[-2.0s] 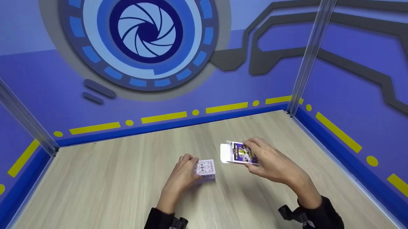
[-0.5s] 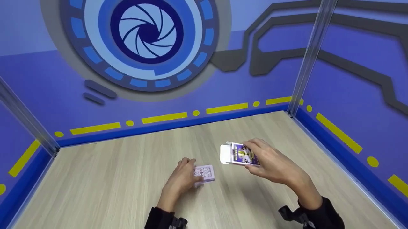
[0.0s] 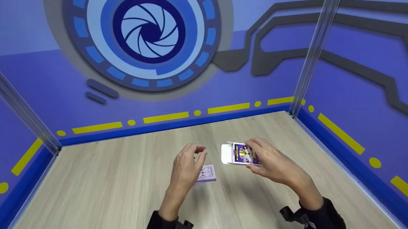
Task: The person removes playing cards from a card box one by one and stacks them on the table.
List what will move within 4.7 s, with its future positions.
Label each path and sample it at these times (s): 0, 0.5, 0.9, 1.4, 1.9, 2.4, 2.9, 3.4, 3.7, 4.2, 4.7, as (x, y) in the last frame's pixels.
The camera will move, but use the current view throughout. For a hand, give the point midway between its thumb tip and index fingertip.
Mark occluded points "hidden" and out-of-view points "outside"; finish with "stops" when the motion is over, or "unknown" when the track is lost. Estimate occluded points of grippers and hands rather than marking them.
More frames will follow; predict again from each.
purple card box: (246, 155) (244, 158) (243, 161) (242, 163) (241, 164) (243, 161) (243, 162) (245, 158) (247, 154) stops
playing card: hidden hidden hidden hidden (222, 164) (220, 161) (222, 163) (222, 157) (211, 154) (204, 158) (206, 164)
left hand: (208, 154) (228, 161) (229, 162) (229, 163) (227, 164) (221, 158) (225, 167) (219, 162) (210, 158) (203, 160) (204, 167)
right hand: (247, 157) (245, 162) (244, 165) (243, 166) (242, 167) (243, 165) (243, 166) (246, 160) (249, 156) stops

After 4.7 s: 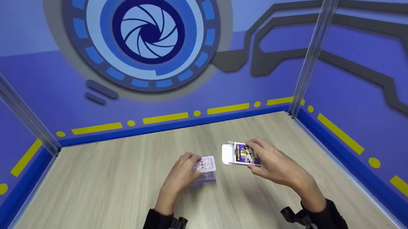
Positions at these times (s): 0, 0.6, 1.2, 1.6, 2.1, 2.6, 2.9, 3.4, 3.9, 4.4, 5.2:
purple card box: (247, 155) (247, 154) (247, 154) (246, 154) (246, 155) (246, 157) (243, 160) (242, 163) (241, 164) (242, 161) (243, 160)
playing card: (204, 164) (205, 171) (206, 172) stops
left hand: (203, 168) (203, 175) (202, 179) (202, 180) (203, 166) (213, 154) (225, 161) (228, 166) (227, 167) (222, 160) (220, 159)
right hand: (248, 156) (249, 157) (249, 158) (248, 158) (248, 158) (247, 160) (244, 164) (243, 167) (242, 167) (243, 165) (244, 164)

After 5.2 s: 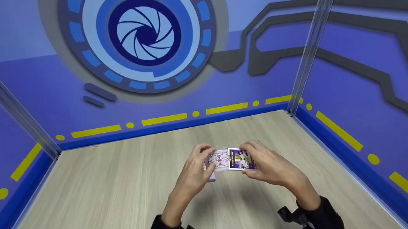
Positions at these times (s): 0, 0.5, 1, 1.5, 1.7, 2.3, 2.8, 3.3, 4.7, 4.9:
playing card: (219, 160) (217, 161) (211, 156) (200, 155) (201, 157) (202, 166) (203, 170) (204, 172) hidden (193, 173)
left hand: (218, 159) (221, 171) (212, 166) (200, 164) (200, 166) (199, 173) (199, 177) (200, 180) (222, 161) (225, 162)

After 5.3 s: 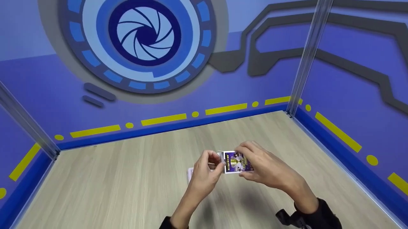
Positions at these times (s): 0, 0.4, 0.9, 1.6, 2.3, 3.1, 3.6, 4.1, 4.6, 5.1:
purple card box: (238, 162) (237, 162) (239, 160) (239, 161) (240, 159) (245, 152) stops
playing card: hidden (218, 163) (215, 160) (211, 163) (212, 160) (196, 153) (198, 159) (202, 166) (202, 171) (202, 172)
left hand: (224, 162) (223, 165) (217, 158) (223, 165) (220, 169) (200, 162) (200, 167) (199, 172) (198, 178) (197, 180)
right hand: (238, 165) (238, 166) (239, 164) (239, 165) (240, 162) (246, 155) stops

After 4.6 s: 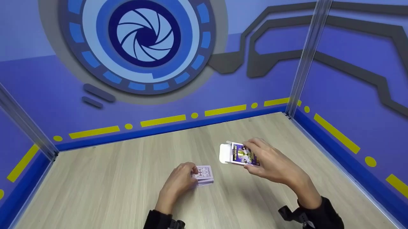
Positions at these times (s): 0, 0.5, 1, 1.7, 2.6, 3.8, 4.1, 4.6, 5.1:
purple card box: (244, 154) (244, 154) (245, 154) (242, 157) (237, 164) (240, 160) (240, 160) (240, 160) (244, 156)
playing card: hidden hidden hidden hidden hidden (216, 161) (217, 162) (216, 162) (205, 154)
left hand: (197, 179) (197, 181) (198, 170) (218, 160) (224, 166) (213, 162) (217, 171) (218, 171) (206, 164)
right hand: (245, 158) (245, 158) (245, 157) (242, 161) (239, 167) (240, 164) (240, 164) (241, 164) (244, 160)

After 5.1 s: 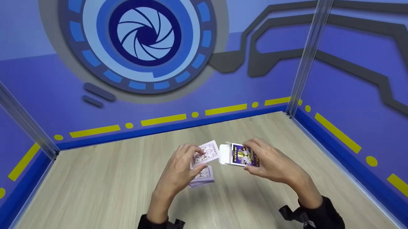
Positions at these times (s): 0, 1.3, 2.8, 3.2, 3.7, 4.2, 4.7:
purple card box: (244, 155) (246, 153) (245, 154) (247, 152) (244, 155) (240, 161) (237, 165)
playing card: (205, 153) (202, 165) (203, 173) (206, 175) stops
left hand: (206, 163) (202, 171) (202, 180) (201, 166) (217, 158) (224, 162) (225, 166)
right hand: (244, 159) (246, 157) (246, 158) (247, 156) (245, 158) (241, 166) (238, 169)

